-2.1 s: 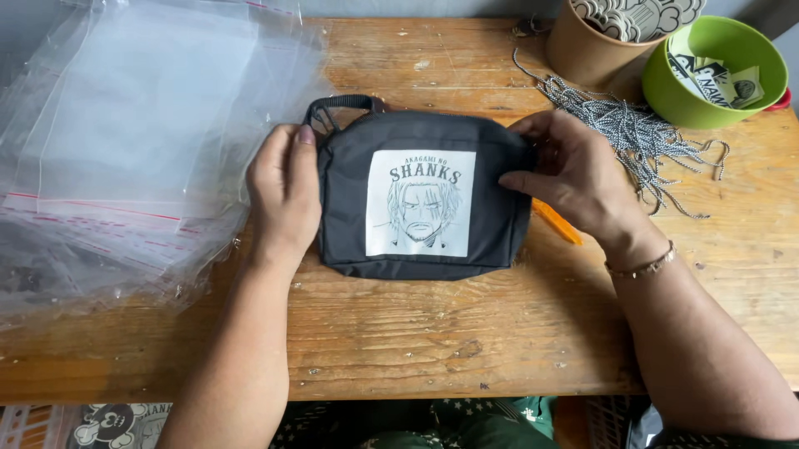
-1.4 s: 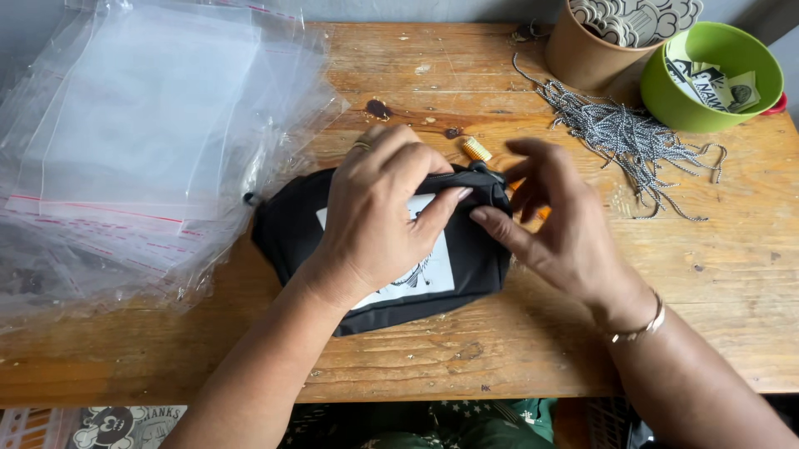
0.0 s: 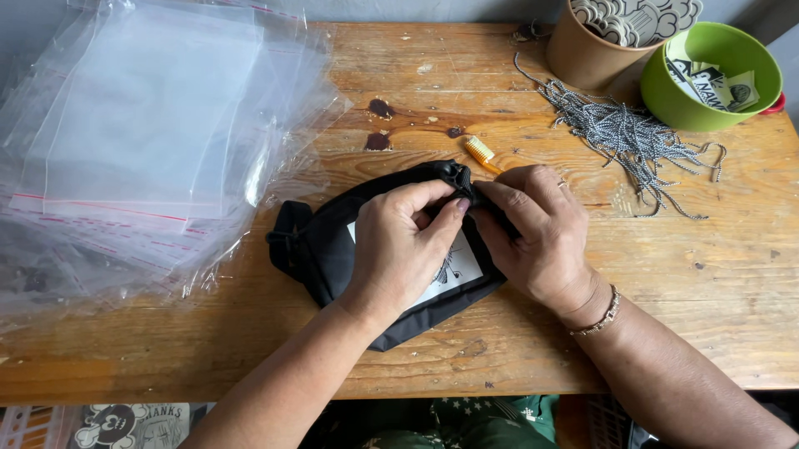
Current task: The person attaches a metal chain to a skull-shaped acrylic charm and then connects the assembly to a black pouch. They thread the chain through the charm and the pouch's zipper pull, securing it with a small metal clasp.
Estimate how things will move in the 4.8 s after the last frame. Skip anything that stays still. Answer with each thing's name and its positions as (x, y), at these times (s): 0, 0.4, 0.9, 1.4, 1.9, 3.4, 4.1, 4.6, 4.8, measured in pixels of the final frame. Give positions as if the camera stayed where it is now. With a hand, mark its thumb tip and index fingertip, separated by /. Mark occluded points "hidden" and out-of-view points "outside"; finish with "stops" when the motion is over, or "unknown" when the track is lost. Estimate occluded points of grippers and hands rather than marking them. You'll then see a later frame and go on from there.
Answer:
black pouch with Shanks print: (397, 253) (413, 259) (422, 260) (426, 261) (419, 262) (414, 266) (410, 268) (399, 265) (397, 269)
left hand: (458, 205)/(459, 201) (472, 211)/(476, 219) (469, 214)/(481, 226) (476, 209)/(477, 212) (469, 205)/(470, 203) (463, 202)/(462, 209) (463, 212)/(458, 214) (448, 210)/(435, 230) (445, 206)/(439, 216)
right hand: (476, 201)/(479, 183) (481, 196)/(482, 183) (499, 177)/(495, 184) (490, 178)/(489, 188) (469, 213)/(470, 193) (479, 222)/(470, 194) (466, 244)/(467, 173) (451, 232)/(472, 225) (451, 227)/(472, 228)

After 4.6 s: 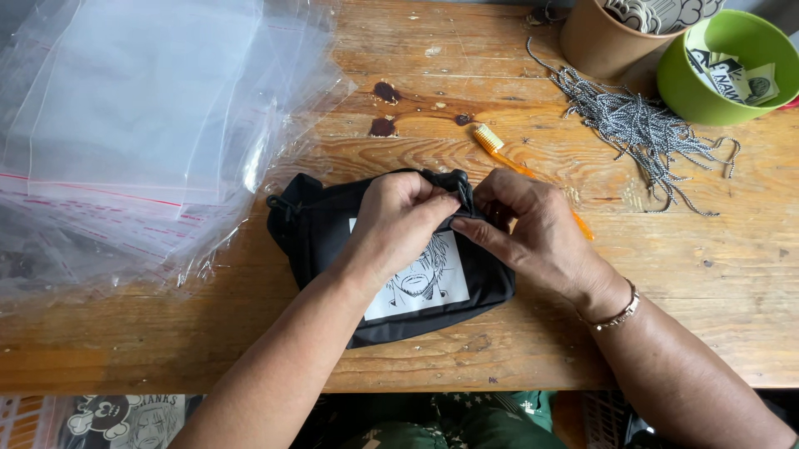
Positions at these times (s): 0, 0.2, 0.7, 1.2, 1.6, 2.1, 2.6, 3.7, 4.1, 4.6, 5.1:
black pouch with Shanks print: (403, 257) (401, 261) (417, 256) (408, 247) (415, 258) (416, 265) (430, 273) (384, 196) (381, 197) (361, 213) (359, 223)
left hand: (456, 201)/(442, 222) (452, 197)/(445, 207) (428, 163)/(419, 154) (391, 192)/(394, 174) (386, 199)/(378, 196) (360, 211)/(338, 196) (388, 214)/(388, 206) (433, 202)/(396, 152) (430, 200)/(397, 153) (424, 156)/(376, 185) (396, 163)/(385, 202)
right hand: (459, 224)/(480, 217) (459, 219)/(480, 221) (474, 190)/(492, 168) (438, 228)/(441, 183) (437, 213)/(430, 190) (438, 211)/(426, 160) (439, 219)/(434, 198) (444, 183)/(430, 151) (437, 205)/(425, 167) (408, 230)/(400, 182) (468, 138)/(459, 112)

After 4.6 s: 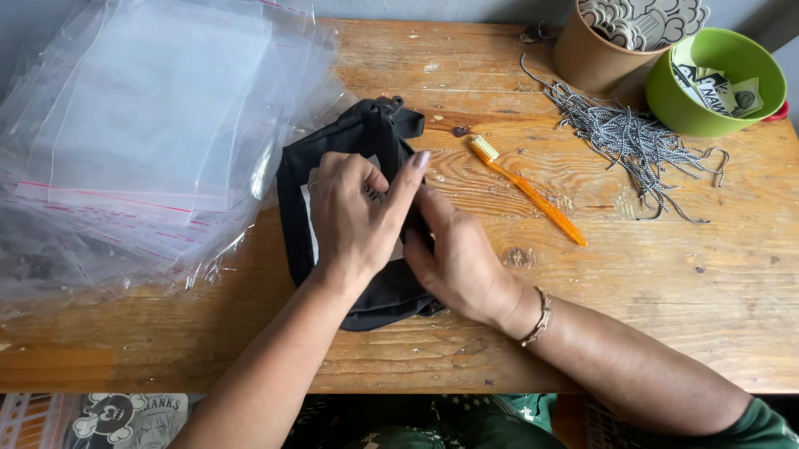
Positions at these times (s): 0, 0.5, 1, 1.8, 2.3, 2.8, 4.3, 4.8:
black pouch with Shanks print: (362, 218) (360, 227) (373, 230) (372, 235) (373, 237) (375, 234) (411, 250) (426, 256)
left hand: (422, 163)/(376, 191) (396, 170)/(385, 208) (412, 172)/(398, 210) (431, 180)/(420, 207) (432, 191)/(403, 153) (419, 193)/(407, 154) (439, 210)/(432, 177) (391, 199)/(385, 187)
right hand: (407, 234)/(399, 189) (463, 147)/(455, 123) (465, 140)/(463, 132) (419, 233)/(425, 228) (425, 248)/(413, 236) (462, 187)/(458, 198) (471, 230)/(488, 209) (475, 183)/(474, 159)

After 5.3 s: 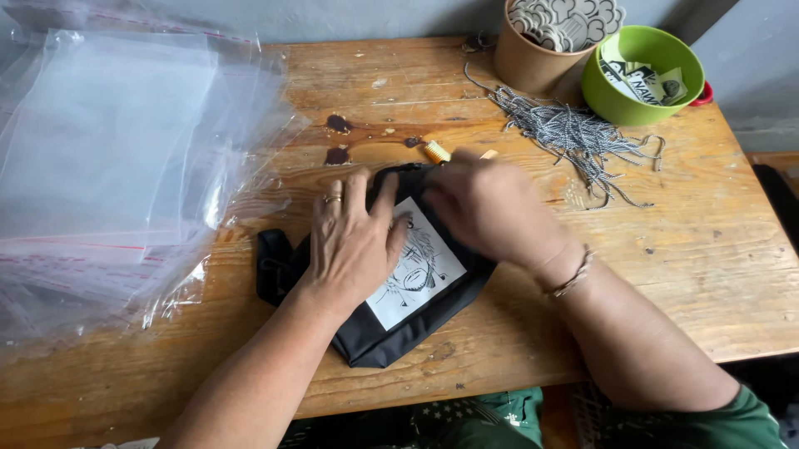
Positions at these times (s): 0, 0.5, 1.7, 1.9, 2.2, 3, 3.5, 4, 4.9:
metal ball chain: hidden hidden (528, 113) (510, 107) (492, 101) hidden hidden hidden outside
left hand: (404, 212)/(393, 178) (426, 211)/(415, 166) (539, 98)/(535, 120) (514, 81)/(515, 99) (468, 80)/(474, 91) (506, 81)/(503, 86) (531, 2)/outside (520, 8)/outside outside
right hand: (432, 198)/(432, 189) (533, 124)/(546, 114) (557, 78)/(526, 65) (524, 96)/(492, 85) (516, 120)/(500, 126) (622, 36)/(602, 25) (554, 15)/(554, 24) (558, 13)/(565, 23) outside

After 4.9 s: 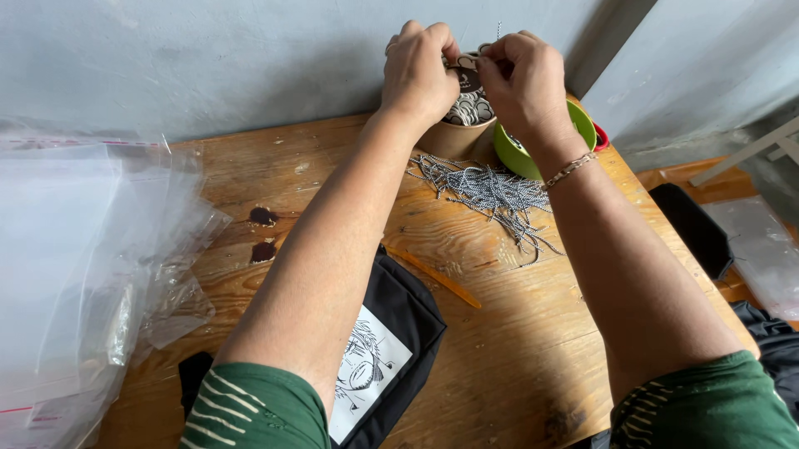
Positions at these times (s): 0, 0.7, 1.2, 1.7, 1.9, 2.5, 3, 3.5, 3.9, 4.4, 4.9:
metal ball chain: (499, 45) (520, 45) (481, 36) (419, 139) (382, 200) (273, 307) (291, 301) (285, 302) (283, 297) (291, 293) (302, 302)
skull and crossbones charm: (464, 71) (458, 60) (386, 80) (303, 258) (293, 271) (271, 280) (244, 313) (239, 318) (248, 321) (252, 342) (301, 341)
skull and crossbones charm: (474, 77) (486, 82) (451, 87) (345, 190) stops
left hand: (437, 73)/(453, 63) (442, 53)/(448, 48) (364, 58)/(350, 47) (286, 241)/(292, 206) (275, 266)/(284, 234) (258, 271)/(247, 260) (223, 318)/(224, 315) (225, 325)/(218, 322) (239, 332)/(238, 326) (270, 315)/(217, 281) (291, 325)/(309, 315)
right hand: (482, 62)/(485, 63) (498, 72)/(499, 68) (477, 59)/(476, 66) (434, 57)/(439, 61) (362, 169)/(347, 158) (287, 304)/(295, 308) (300, 304)/(313, 307) (293, 299)/(307, 310) (291, 298)/(304, 307) (294, 299)/(295, 287) (318, 311)/(317, 298)

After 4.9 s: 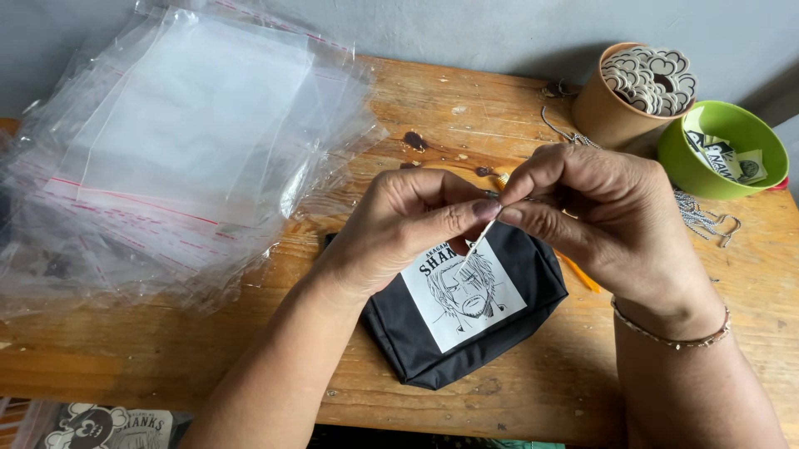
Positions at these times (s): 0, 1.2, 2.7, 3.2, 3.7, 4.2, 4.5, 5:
black pouch with Shanks print: (459, 289) (459, 289) (456, 285) (445, 302) (450, 307) (442, 308) stops
metal ball chain: (497, 200) (493, 216) (605, 266) (463, 280) (476, 287) (464, 281) (463, 279) (457, 282)
skull and crossbones charm: (482, 234) (464, 235) hidden (513, 304) (517, 304) (506, 306) (503, 304) (498, 307)
left hand: (489, 213)/(496, 214) (454, 178)/(450, 182) (451, 244)/(431, 204) (433, 233)/(428, 216) (466, 215)/(468, 207) (463, 212)/(467, 204) (465, 210)/(470, 195) (470, 201)/(470, 184)
right hand: (505, 214)/(509, 202) (509, 223)/(467, 209) (614, 268)/(636, 282) (467, 281)/(471, 282) (474, 287)/(475, 282) (467, 286)/(467, 280) (463, 284)/(466, 278) (456, 285)/(458, 281)

